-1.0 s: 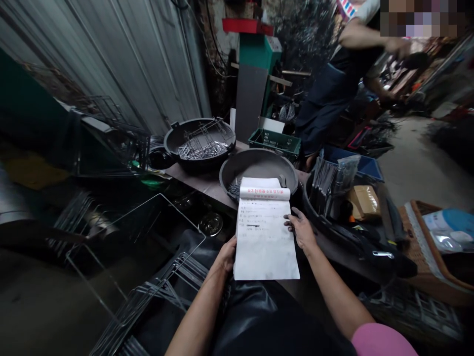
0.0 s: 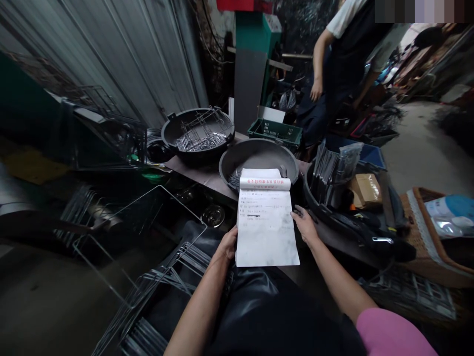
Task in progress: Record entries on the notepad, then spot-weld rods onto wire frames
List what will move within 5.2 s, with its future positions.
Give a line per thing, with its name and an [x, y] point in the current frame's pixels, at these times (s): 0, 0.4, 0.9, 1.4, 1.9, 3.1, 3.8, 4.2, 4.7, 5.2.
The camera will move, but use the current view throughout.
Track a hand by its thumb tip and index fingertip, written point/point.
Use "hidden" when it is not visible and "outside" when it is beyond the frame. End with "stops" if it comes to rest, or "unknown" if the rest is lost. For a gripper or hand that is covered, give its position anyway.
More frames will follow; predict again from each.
right hand: [290, 212]/[292, 206] [290, 214]/[291, 208] [292, 212]/[292, 208] [293, 211]/[292, 204] [255, 227]/[264, 210] [251, 218]/[261, 204] [243, 209]/[255, 197] [243, 208]/[254, 196] [240, 209]/[252, 197] [249, 208]/[259, 198]

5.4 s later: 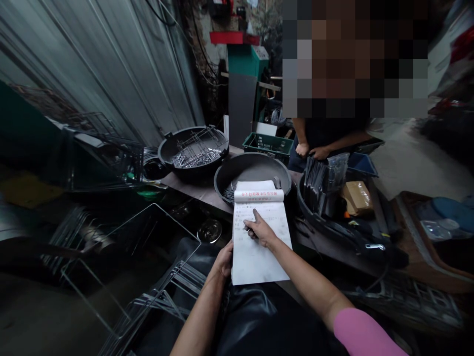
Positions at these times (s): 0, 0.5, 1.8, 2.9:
right hand: [244, 221]/[255, 210] [247, 220]/[256, 209] [255, 219]/[266, 209] [261, 217]/[272, 208]

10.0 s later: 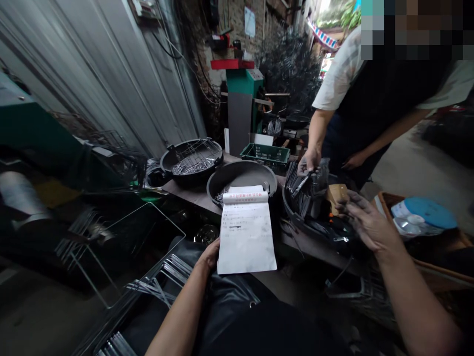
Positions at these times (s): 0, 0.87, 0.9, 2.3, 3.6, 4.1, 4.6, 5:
ballpoint pen: hidden [292, 184] [291, 184] [275, 208] stops
left hand: [230, 240]/[232, 234] [228, 239]/[231, 234] [228, 239]/[231, 233] [225, 242]/[225, 232] [226, 240]/[224, 231] [223, 238]/[219, 226] [225, 239]/[218, 224] [223, 238]/[220, 234]
right hand: [347, 203]/[346, 191] [294, 190]/[291, 188] [294, 190]/[290, 188] [264, 203]/[265, 206] stops

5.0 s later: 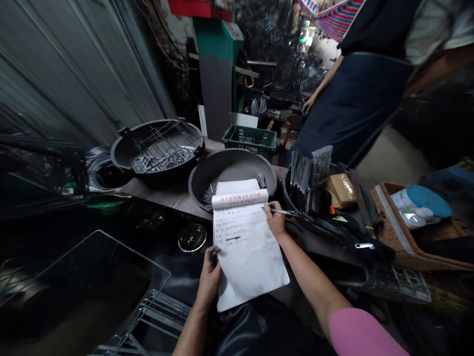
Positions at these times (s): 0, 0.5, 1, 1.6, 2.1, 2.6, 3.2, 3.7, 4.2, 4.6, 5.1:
left hand: [225, 257]/[219, 252] [223, 261]/[214, 259] stops

